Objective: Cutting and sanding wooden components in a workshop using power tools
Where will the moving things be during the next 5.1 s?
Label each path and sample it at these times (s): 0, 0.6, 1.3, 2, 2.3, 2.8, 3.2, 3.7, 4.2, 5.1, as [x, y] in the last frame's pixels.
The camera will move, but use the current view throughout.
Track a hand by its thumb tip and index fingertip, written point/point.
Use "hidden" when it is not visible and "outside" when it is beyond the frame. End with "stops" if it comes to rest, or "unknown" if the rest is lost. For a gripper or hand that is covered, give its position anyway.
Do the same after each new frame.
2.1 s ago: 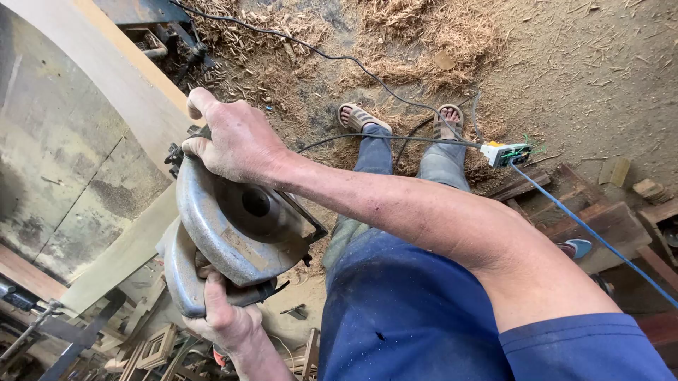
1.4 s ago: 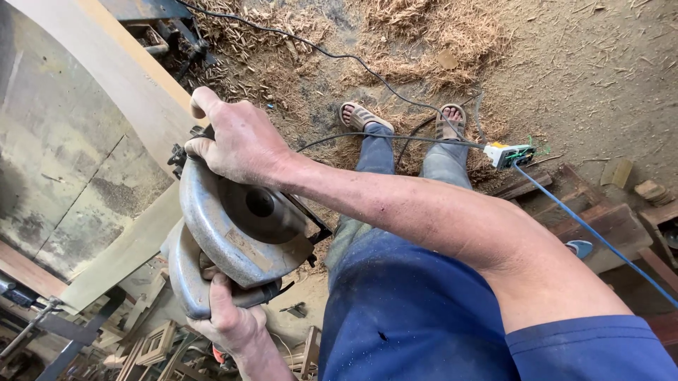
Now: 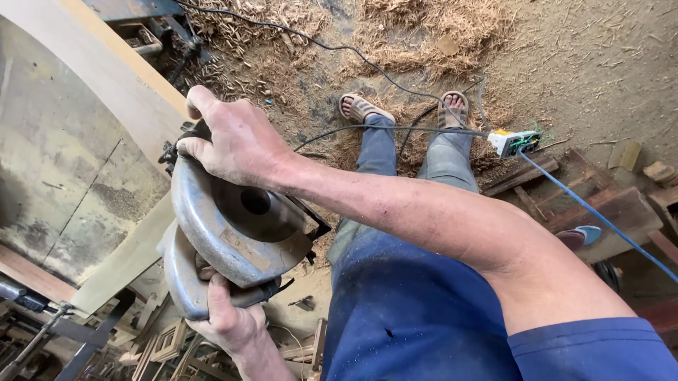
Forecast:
silver circular saw: [232, 220] [229, 220] [218, 212] [224, 220] [219, 219] [203, 205] [208, 207] [209, 279] [209, 343] [108, 294]
left hand: [219, 274]/[199, 266] [216, 273]/[198, 266] [203, 262]/[173, 247] [212, 266]/[180, 259] [210, 268]/[181, 261] [192, 255]/[172, 252] [196, 262]/[165, 232] unknown
right hand: [179, 145]/[194, 119] [180, 145]/[192, 113] [164, 131]/[180, 99] [171, 138]/[186, 110] [167, 134]/[179, 103] [145, 117]/[157, 88] [156, 118]/[175, 98] [311, 153]/[316, 114] [457, 122]/[467, 110] [264, 146]/[264, 146]

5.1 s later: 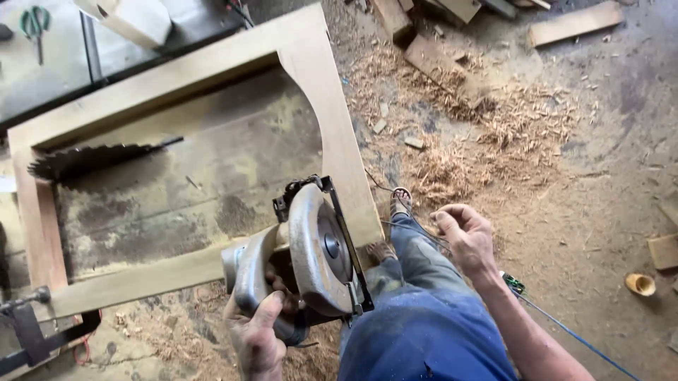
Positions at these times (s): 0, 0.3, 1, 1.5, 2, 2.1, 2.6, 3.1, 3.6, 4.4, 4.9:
silver circular saw: [302, 256] [317, 190] [332, 107] [330, 106] [320, 74] [316, 67] [311, 47] [308, 43] stops
left hand: [280, 294]/[274, 279] [298, 223]/[293, 210] [319, 134]/[312, 123] [318, 143]/[311, 134] [307, 103]/[300, 89] [302, 95]/[293, 83] [294, 68]/[286, 61] [290, 58]/[281, 56] [292, 54]/[285, 53] [289, 56]/[276, 56] [289, 50]/[278, 51]
right hand: [438, 215]/[435, 216] [412, 186]/[410, 180] [385, 154]/[378, 151] [348, 56]/[349, 54] [337, 30]/[344, 25] [335, 23]/[340, 22] [325, 3]/[332, 3] outside outside stops

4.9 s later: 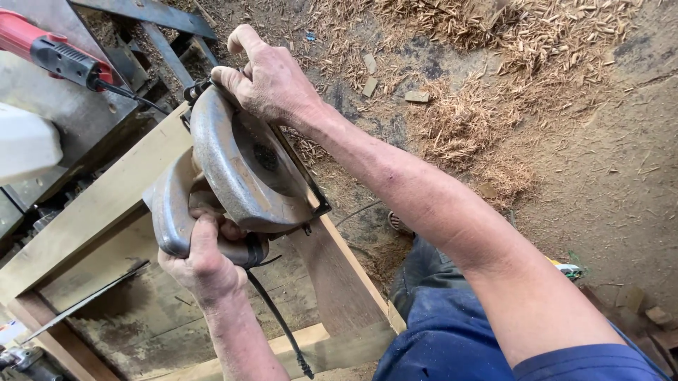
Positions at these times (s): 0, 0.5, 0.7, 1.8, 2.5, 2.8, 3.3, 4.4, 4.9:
silver circular saw: [229, 173] [226, 166] [225, 163] [221, 153] [223, 155] [222, 152] [217, 147] [213, 141] [211, 140]
left hand: [209, 212]/[194, 212] [205, 205]/[191, 198] [203, 200]/[185, 188] [196, 191]/[184, 182] [204, 205]/[164, 195] [202, 198]/[183, 182] [197, 188]/[188, 191] [192, 181]/[186, 183] [186, 178]/[183, 181]
right hand: [218, 77]/[234, 59] [215, 70]/[232, 53] [213, 67]/[230, 52] [208, 55]/[225, 39] [206, 57]/[229, 40] [204, 52]/[227, 32] [202, 48]/[224, 27] [199, 42]/[216, 21] [196, 37]/[212, 18]

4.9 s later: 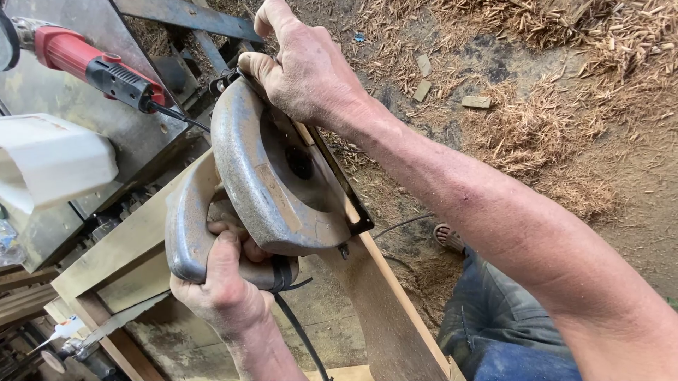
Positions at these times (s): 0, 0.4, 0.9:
silver circular saw: [257, 182] [252, 171] [232, 148]
left hand: [230, 228]/[226, 230] [224, 220]/[220, 222] [208, 198]/[196, 183]
right hand: [245, 63]/[264, 40] [240, 54]/[258, 32] [214, 17]/outside

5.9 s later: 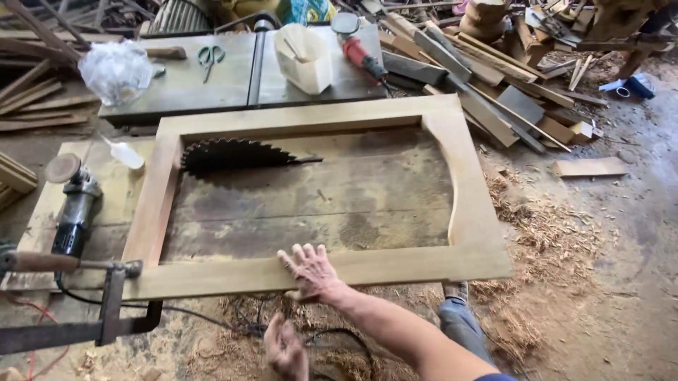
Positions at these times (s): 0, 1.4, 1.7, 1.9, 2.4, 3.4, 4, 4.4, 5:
gray and black angle grinder with sanding disc: [75, 205] [75, 205] [75, 205] [75, 205] [80, 201] [410, 225] outside [661, 318] [563, 304]
left hand: [289, 325]/[278, 315] [388, 164]/[366, 162] [175, 370]/[190, 364] [72, 370]/[84, 374] [96, 250]/[65, 240] unknown
right hand: [287, 297]/[280, 251] [320, 152]/[310, 135] [368, 196]/[364, 185] [311, 227]/[302, 217] [242, 238]/[235, 222] [378, 298]/[335, 299] [655, 315]/[655, 306] [633, 319]/[617, 313] [537, 307]/[530, 311]

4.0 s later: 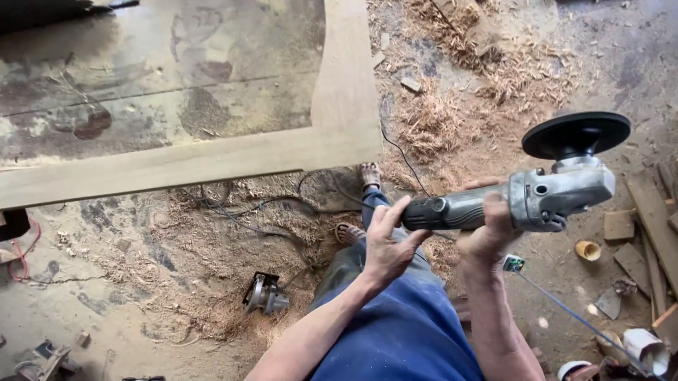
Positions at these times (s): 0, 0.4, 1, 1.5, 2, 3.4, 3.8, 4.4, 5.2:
gray and black angle grinder with sanding disc: [506, 203] [491, 198] [422, 182] [431, 162] [441, 154] [429, 183] [421, 155] [442, 172] [436, 164]
left hand: [431, 231]/[407, 197] [480, 282]/[459, 250] [309, 97]/[300, 101] [306, 105]/[303, 105] [308, 101]/[306, 102] [312, 95]/[306, 101] [312, 95]/[305, 100] [311, 97]/[304, 102] [309, 102]/[303, 105]
right hand: [486, 196]/[499, 183] [475, 197]/[468, 189] [411, 177]/[407, 181] [409, 172]/[405, 175] [413, 176]/[410, 180] [420, 197]/[414, 195] [416, 167]/[409, 167] [442, 202]/[440, 171] [424, 165]/[418, 169]

